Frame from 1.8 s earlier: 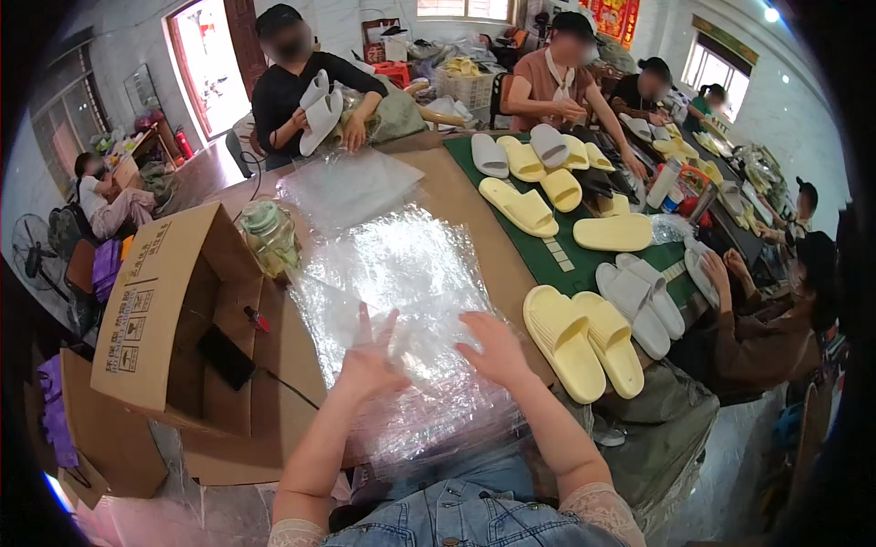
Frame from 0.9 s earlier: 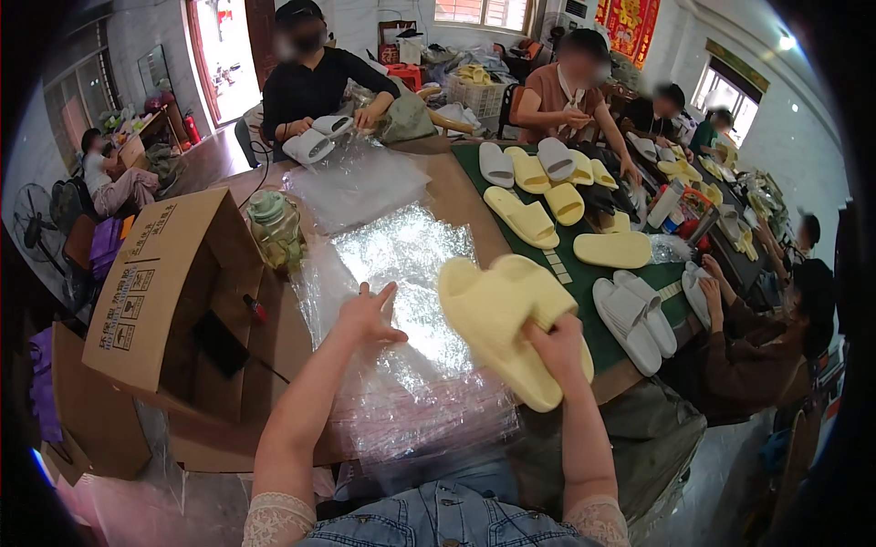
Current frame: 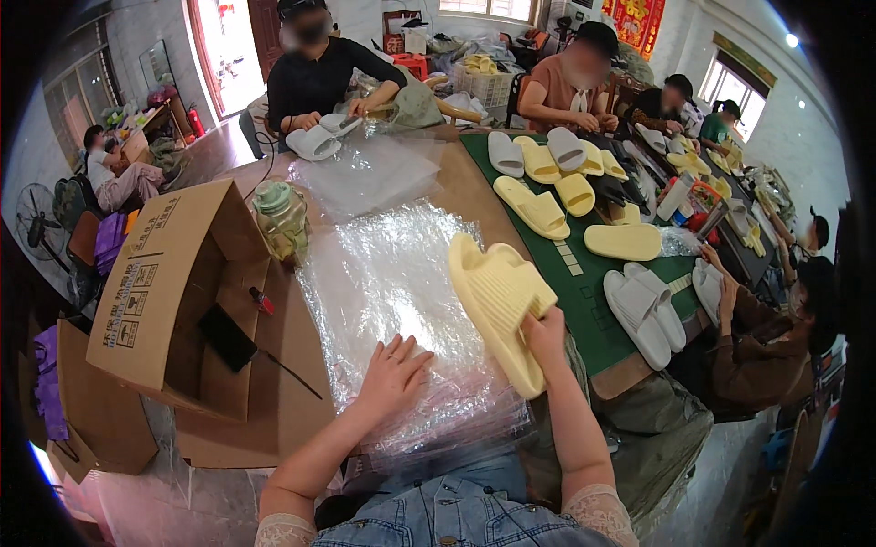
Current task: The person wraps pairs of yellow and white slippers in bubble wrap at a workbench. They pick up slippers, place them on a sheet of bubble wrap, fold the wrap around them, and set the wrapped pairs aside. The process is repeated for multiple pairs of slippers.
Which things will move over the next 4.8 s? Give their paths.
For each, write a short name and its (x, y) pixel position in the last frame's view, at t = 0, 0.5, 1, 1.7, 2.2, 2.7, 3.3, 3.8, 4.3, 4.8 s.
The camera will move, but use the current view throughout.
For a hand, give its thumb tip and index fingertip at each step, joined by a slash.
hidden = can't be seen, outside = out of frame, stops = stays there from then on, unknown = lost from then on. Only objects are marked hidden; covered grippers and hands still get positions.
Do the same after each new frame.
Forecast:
pair of yellow slippers: (500, 308) (505, 394) (450, 360) (440, 314) (432, 312) (437, 313) (454, 322) (555, 363) (633, 451) hidden
clear plastic bag: (408, 325) (411, 329) (422, 348) (425, 330) (421, 327) (426, 325) (449, 335) (557, 375) (634, 461) hidden
left hand: (422, 372)/(427, 352) (413, 360)/(423, 336) (451, 384)/(475, 356) (408, 351)/(396, 310) (397, 345)/(372, 309) (402, 350)/(370, 314) (398, 351)/(386, 319) (395, 351)/(384, 321) (388, 350)/(379, 321) (387, 350)/(379, 322)
right hand: (514, 307)/(515, 303) (505, 398)/(515, 393) (453, 367)/(461, 364) (448, 387)/(452, 356) (436, 322)/(463, 315) (440, 310)/(453, 315) (454, 315)/(472, 328) (569, 370)/(578, 384) (642, 444)/(645, 453) (655, 332)/(666, 322)

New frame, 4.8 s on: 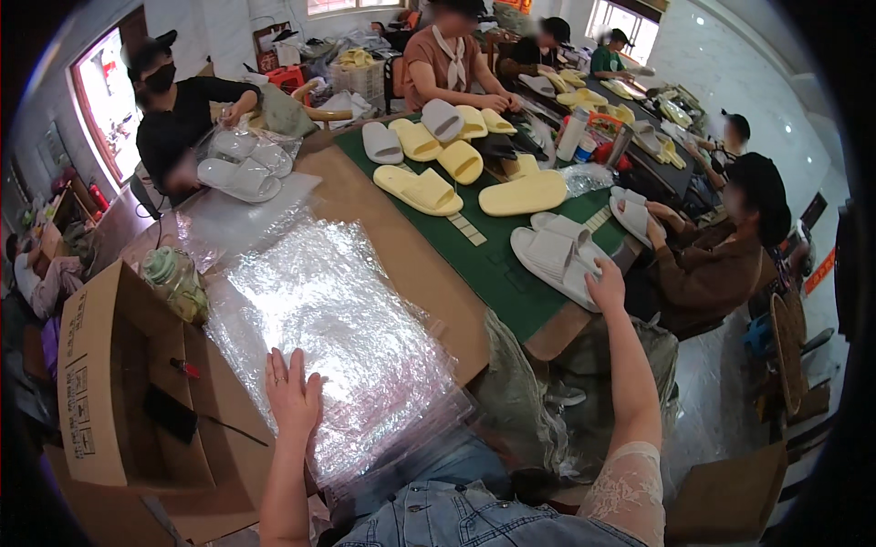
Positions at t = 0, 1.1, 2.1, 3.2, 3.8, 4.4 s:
pair of white slippers: (561, 257) (516, 332) (434, 403) (343, 343) stops
clear plastic bag: (335, 342) (335, 342) (319, 354) (344, 354) (351, 347) (350, 347)
left hand: (314, 377)/(297, 352) (366, 398)/(350, 359) (352, 382)/(354, 361) (313, 357)/(293, 329) (310, 362)/(292, 334) (280, 357)/(269, 337)
right hand: (587, 276)/(596, 262) (539, 330)/(539, 313) (441, 409)/(444, 390) (391, 406)/(384, 378) (339, 346)/(361, 334) (341, 348)/(348, 341)

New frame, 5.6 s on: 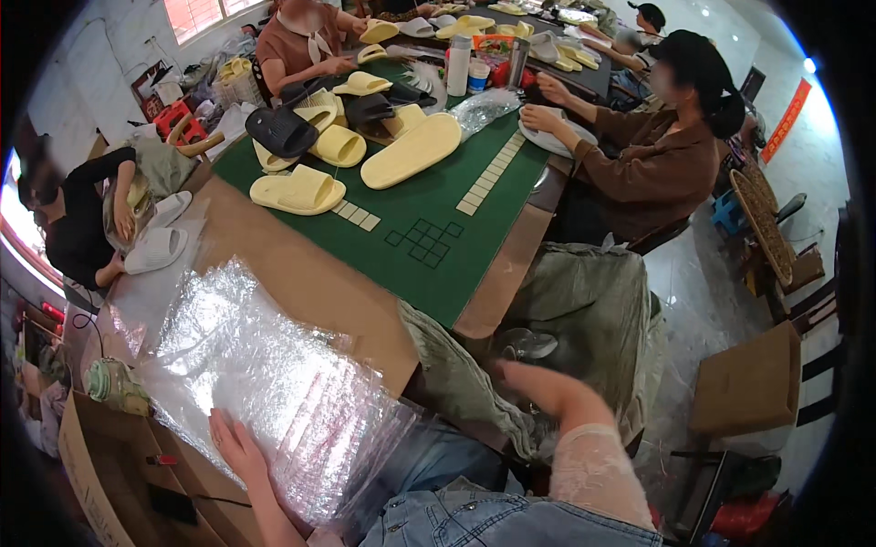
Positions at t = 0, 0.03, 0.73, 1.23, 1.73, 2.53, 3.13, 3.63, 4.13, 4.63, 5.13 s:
pair of yellow slippers: (298, 190) (298, 190) (298, 190) (298, 190) (298, 190) (293, 192) (310, 181) (192, 372) (237, 383) stops
large green woven sack: (547, 349) (547, 349) (547, 349) (547, 349) (547, 349) (547, 349) (547, 349) (547, 349) (547, 349) (538, 351) (530, 357)
left hand: (236, 427)/(216, 412) (235, 428)/(216, 413) (233, 436)/(216, 420) (235, 439)/(217, 424) (264, 431)/(236, 411) (253, 429)/(219, 423) (256, 425)/(222, 421) (254, 412)/(223, 407) (229, 439)/(212, 424) (470, 461)/(483, 430) (473, 421)/(471, 403)
right hand: (485, 386)/(487, 379) (479, 391)/(481, 384) (476, 382)/(473, 373) (467, 439)/(470, 436) (501, 347)/(511, 345) (309, 198)/(320, 188) (360, 116)/(356, 123) (173, 207)/(167, 225) (292, 299)/(290, 288) (529, 318)/(534, 317) (535, 306)/(536, 295)

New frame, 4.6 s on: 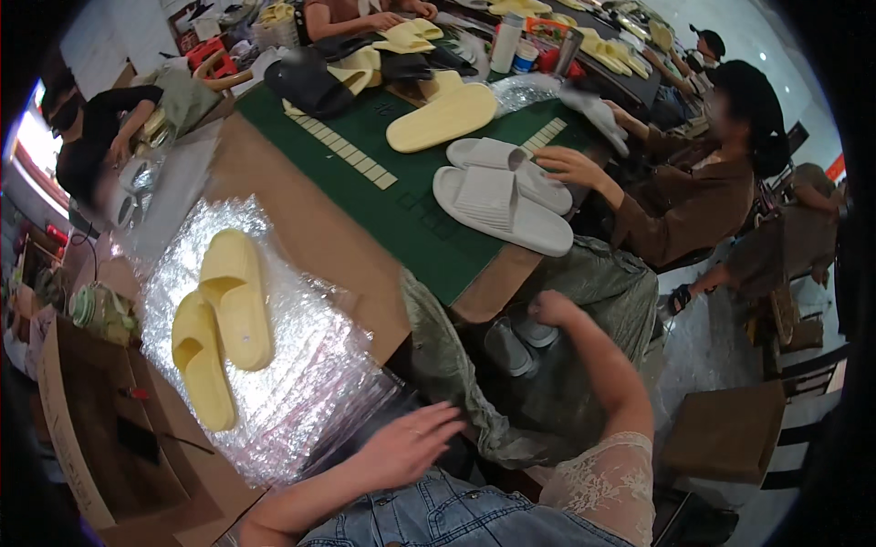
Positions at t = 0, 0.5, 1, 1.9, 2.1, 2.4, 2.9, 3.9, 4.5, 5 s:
large green woven sack: (534, 349) (524, 351) (518, 361) (550, 356) (562, 342) (543, 367) (541, 353) (539, 348) (543, 356) (490, 427)
left hand: (441, 450)/(461, 421) (453, 405)/(455, 387) (446, 437)/(447, 432) (502, 447)/(502, 437) (527, 489)/(553, 474) (516, 459)/(527, 447) (527, 437)/(524, 413) (530, 467)/(566, 459) (521, 483)/(549, 476) (401, 469)/(413, 439)
right hand: (532, 313)/(537, 313) (539, 301)/(543, 291) (548, 315)/(548, 316) (566, 289)/(573, 282) (601, 249)/(601, 233) (571, 275)/(578, 253) (556, 321)/(571, 282) (633, 298)/(638, 305) (579, 462)/(573, 450) (592, 333)/(598, 320)

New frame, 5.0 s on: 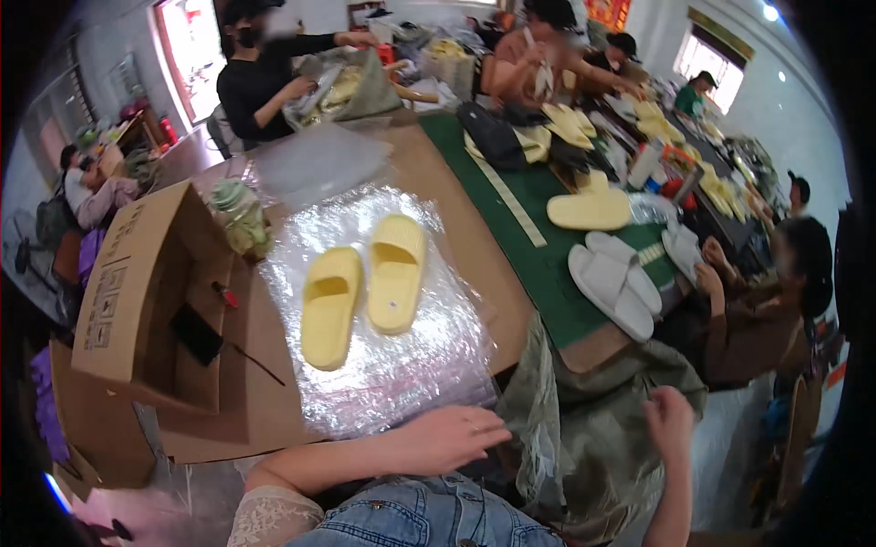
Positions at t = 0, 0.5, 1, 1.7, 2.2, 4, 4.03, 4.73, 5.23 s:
pair of yellow slippers: (363, 290) (371, 289) (380, 305) (390, 287) (431, 279) (382, 296) (382, 296) (409, 300) (635, 412)
clear plastic bag: (379, 312) (379, 312) (379, 312) (379, 312) (379, 312) (379, 310) (380, 310) (407, 313) (633, 421)
left hand: (478, 458)/(505, 433) (328, 316)/(305, 290) (323, 301)/(317, 290) (330, 300)/(319, 286) (396, 380)/(391, 337) (359, 327)/(334, 291) (360, 327)/(334, 291) (359, 331)/(329, 295) (351, 330)/(331, 296)
right hand: (647, 407)/(655, 398) (381, 271)/(396, 263) (394, 296)/(407, 300) (384, 270)/(407, 288) (430, 264)/(445, 279) (430, 382)/(430, 380) (421, 359)/(426, 357) (410, 295)/(428, 304) (644, 385)/(637, 387)

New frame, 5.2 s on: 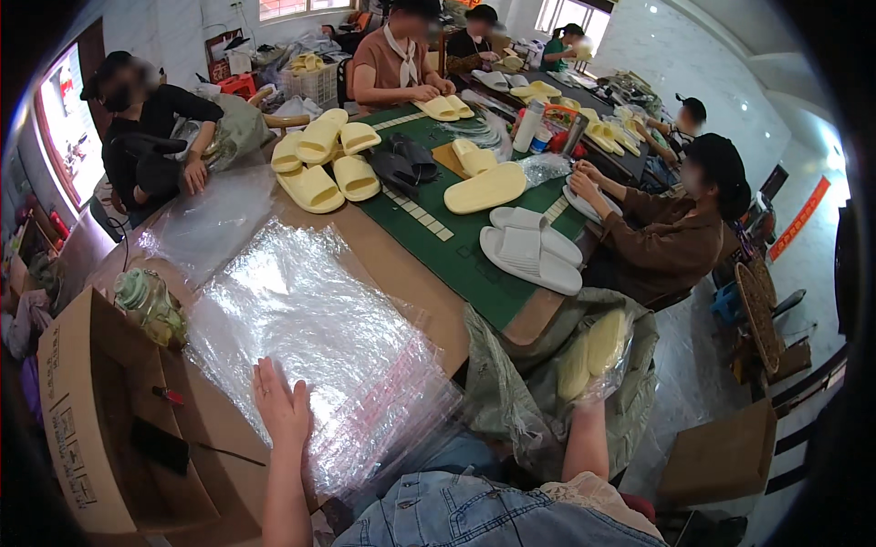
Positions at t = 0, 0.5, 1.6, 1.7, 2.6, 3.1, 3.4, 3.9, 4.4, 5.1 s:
pair of white slippers: (531, 249) (531, 249) (497, 319) (494, 333) (425, 410) (419, 393) (357, 380) (316, 339) (318, 347) (313, 337)
left hand: (299, 386)/(266, 360) (297, 388)/(265, 364) (342, 398)/(333, 374) (335, 390)/(333, 369) (333, 379)/(330, 368) (345, 386)/(343, 370) (369, 403)/(370, 381) (353, 431)/(362, 410) (295, 373)/(270, 350) (298, 372)/(270, 346)
right hand: (592, 328)/(586, 332) (567, 313)/(570, 305) (516, 317)/(519, 311) (506, 328)/(504, 311) (446, 410)/(425, 391) (424, 395)/(426, 381) (363, 374)/(373, 364) (310, 341)/(320, 327) (402, 444)/(387, 422) (316, 334)/(330, 330)

